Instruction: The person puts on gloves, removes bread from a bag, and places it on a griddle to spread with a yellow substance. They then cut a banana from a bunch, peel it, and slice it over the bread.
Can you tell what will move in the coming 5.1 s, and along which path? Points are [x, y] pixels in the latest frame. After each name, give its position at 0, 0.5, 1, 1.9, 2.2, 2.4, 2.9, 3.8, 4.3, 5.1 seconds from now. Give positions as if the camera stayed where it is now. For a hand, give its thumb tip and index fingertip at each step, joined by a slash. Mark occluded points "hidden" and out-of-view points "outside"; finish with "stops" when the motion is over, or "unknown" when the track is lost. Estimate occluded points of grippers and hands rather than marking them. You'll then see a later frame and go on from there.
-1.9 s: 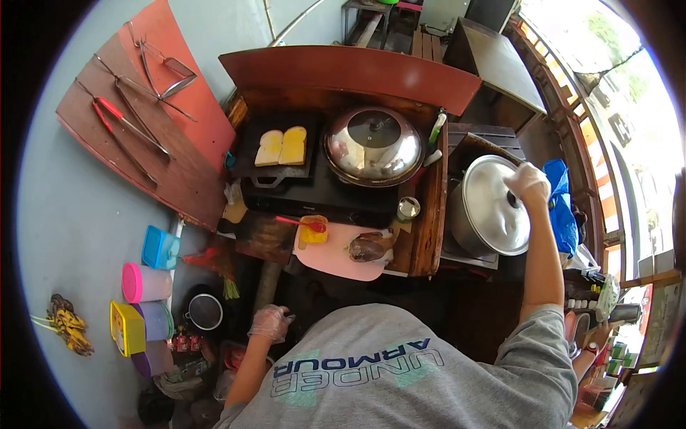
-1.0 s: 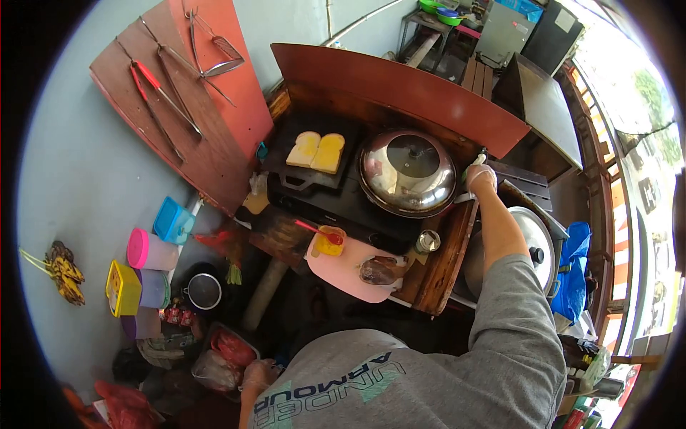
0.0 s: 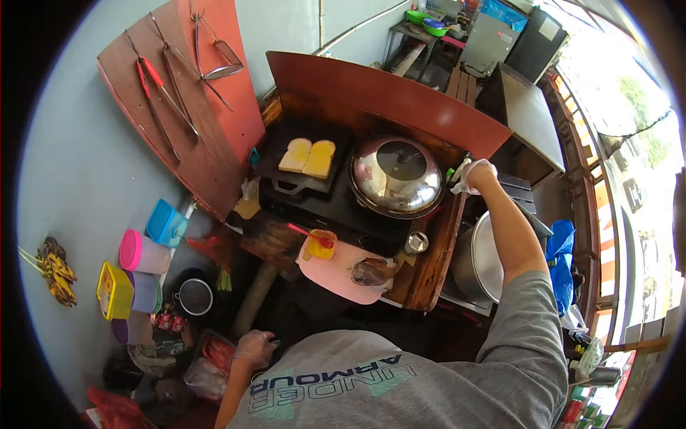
white-handled kitchen knife: [460, 174] [381, 115] [78, 308] [50, 274] [50, 272] [50, 271] [48, 276] [45, 233] [47, 231] [40, 248]
left hand: [278, 344]/[272, 336] [282, 297]/[285, 273] [90, 299]/[88, 290] [68, 316]/[53, 298] [70, 320]/[51, 295] [69, 320]/[51, 294] [62, 320]/[51, 302] [49, 261]/[47, 249] [50, 260]/[48, 247] [47, 270]/[48, 262]
right hand: [462, 187]/[466, 181] [451, 166]/[449, 182] [111, 306]/[119, 299] [58, 264]/[64, 262] [56, 267]/[57, 258] [57, 268]/[56, 256] [57, 269]/[56, 259] [54, 258]/[57, 256] stops

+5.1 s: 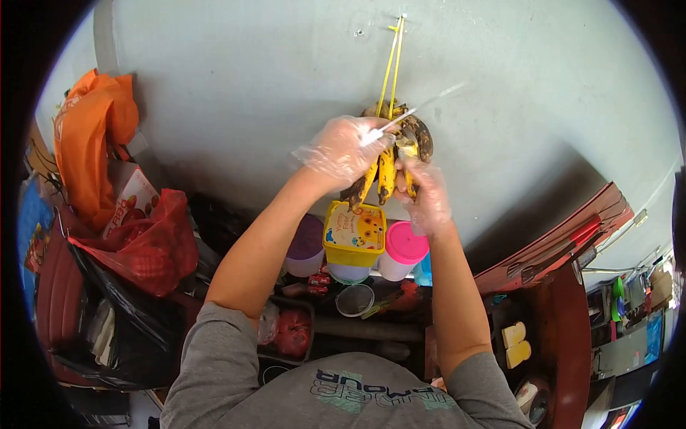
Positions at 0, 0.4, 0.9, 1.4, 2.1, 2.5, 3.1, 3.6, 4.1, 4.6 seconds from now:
white-handled kitchen knife: [407, 114] [442, 125] [444, 130] [441, 130] [448, 201] [524, 308] [545, 390] [535, 397] [515, 418] [560, 409]
bunch of ripe bananas: [388, 156] [400, 160] [407, 158] [397, 156] [386, 152] stops
single small banana: [408, 164] [425, 160] [439, 173] [467, 198] [488, 280] [493, 352] [512, 417] [510, 427] outside [534, 419]
left hand: [388, 141]/[390, 134] [412, 140]/[406, 130] [410, 144]/[406, 134] [403, 144]/[399, 131] [437, 237]/[441, 233] [509, 335]/[499, 341] [516, 405]/[511, 405] [512, 418]/[508, 421] [502, 422]/[498, 422] [547, 414]/[541, 413]
right hand: [409, 159]/[398, 159] [405, 154]/[410, 156] [447, 171]/[436, 162] [491, 207]/[477, 189] [509, 274]/[481, 274] [514, 345]/[486, 334] [528, 413]/[506, 410] [520, 427]/[513, 425] outside [545, 422]/[536, 412]

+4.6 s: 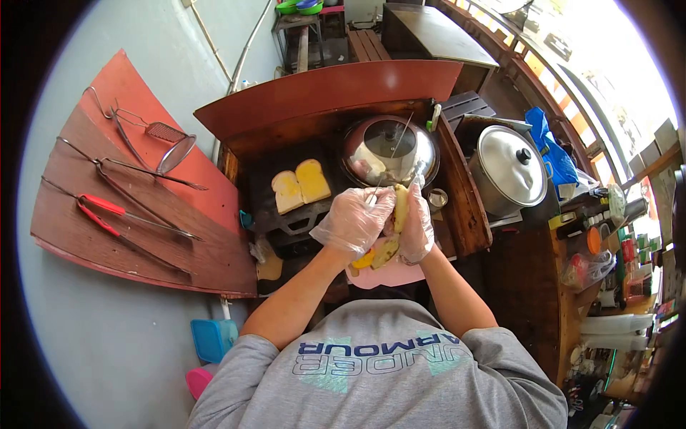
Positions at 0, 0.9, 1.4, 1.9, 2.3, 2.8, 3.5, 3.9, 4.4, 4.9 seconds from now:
white-handled kitchen knife: [392, 159] [346, 179] [347, 207] [419, 211] [448, 249] [471, 208] [441, 203] [427, 219] [481, 214] [436, 218]
single small banana: [400, 207] [372, 230] [413, 217] [412, 222] [428, 221] [449, 237] [472, 247] [475, 238] [477, 232] [478, 231]
left hand: [395, 195]/[391, 200] [365, 221]/[367, 224] [359, 238]/[359, 239] [404, 232]/[394, 230] [414, 245]/[411, 242] [445, 221]/[436, 217] [447, 224]/[440, 227] [422, 238]/[409, 242] [473, 246]/[462, 246] [440, 242]/[413, 218]
right hand: [413, 181]/[388, 203] [376, 212]/[371, 212] [431, 206]/[422, 206] [436, 199]/[424, 198] [436, 208]/[419, 207] [455, 214]/[433, 222] [475, 224]/[460, 232] [483, 216]/[463, 214] [485, 206]/[474, 206] [481, 207]/[477, 211]

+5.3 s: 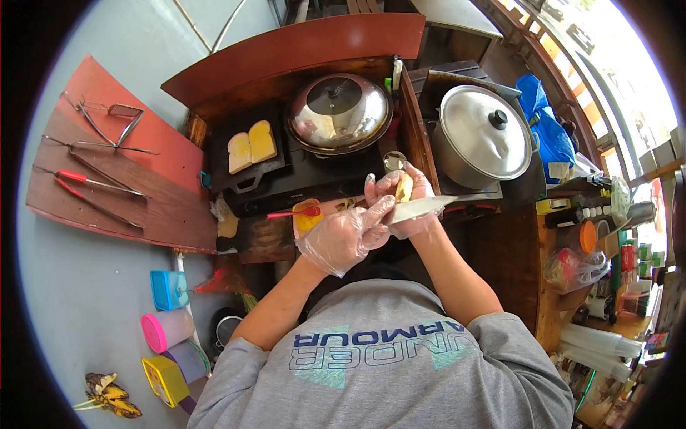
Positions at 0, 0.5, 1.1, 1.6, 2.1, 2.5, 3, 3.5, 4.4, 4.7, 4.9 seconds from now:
white-handled kitchen knife: [418, 208] [429, 208] [433, 195] [410, 169] [414, 189] [415, 189] [413, 179] [360, 185] [371, 215] [369, 221] [356, 221]
single small banana: [404, 189] [407, 187] [407, 183] [400, 194] [391, 193] [392, 191] [389, 194] [392, 208] [393, 239] [394, 245] [415, 264]
left hand: [384, 228]/[388, 203] [400, 225]/[403, 187] [403, 213]/[403, 181] [375, 197]/[376, 171] [386, 212]/[384, 167] [385, 210]/[381, 166] [380, 203]/[386, 169] [342, 208]/[332, 194] [366, 211]/[370, 221] [368, 216]/[370, 218] [355, 216]/[356, 224]
right hand: [410, 167]/[404, 180] [409, 160]/[406, 179] [414, 153]/[405, 173] [401, 177]/[387, 171] [418, 160]/[377, 177] [413, 153]/[367, 163] [399, 156]/[363, 170] [398, 180]/[368, 187] [393, 218]/[379, 216] [393, 225]/[382, 223] [416, 246]/[407, 243]

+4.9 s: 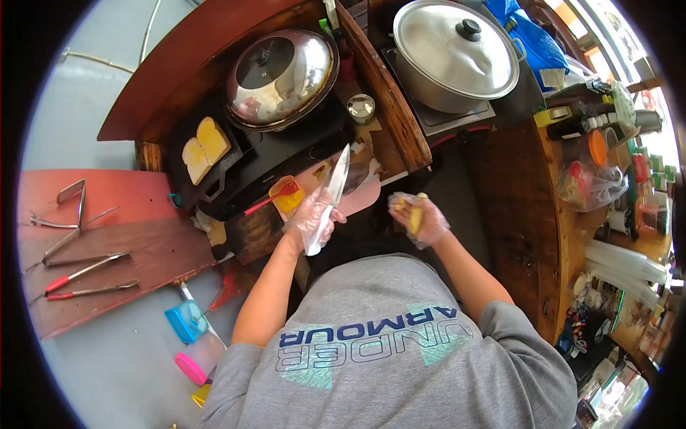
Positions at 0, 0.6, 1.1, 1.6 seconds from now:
white-handled kitchen knife: [332, 193] [286, 221] [286, 227] [357, 212]
single small banana: [415, 218] [406, 206] [406, 197] [411, 200]
left hand: [329, 189]/[335, 194] [284, 223]/[283, 215] [292, 235]/[284, 222] [354, 233]/[353, 217]

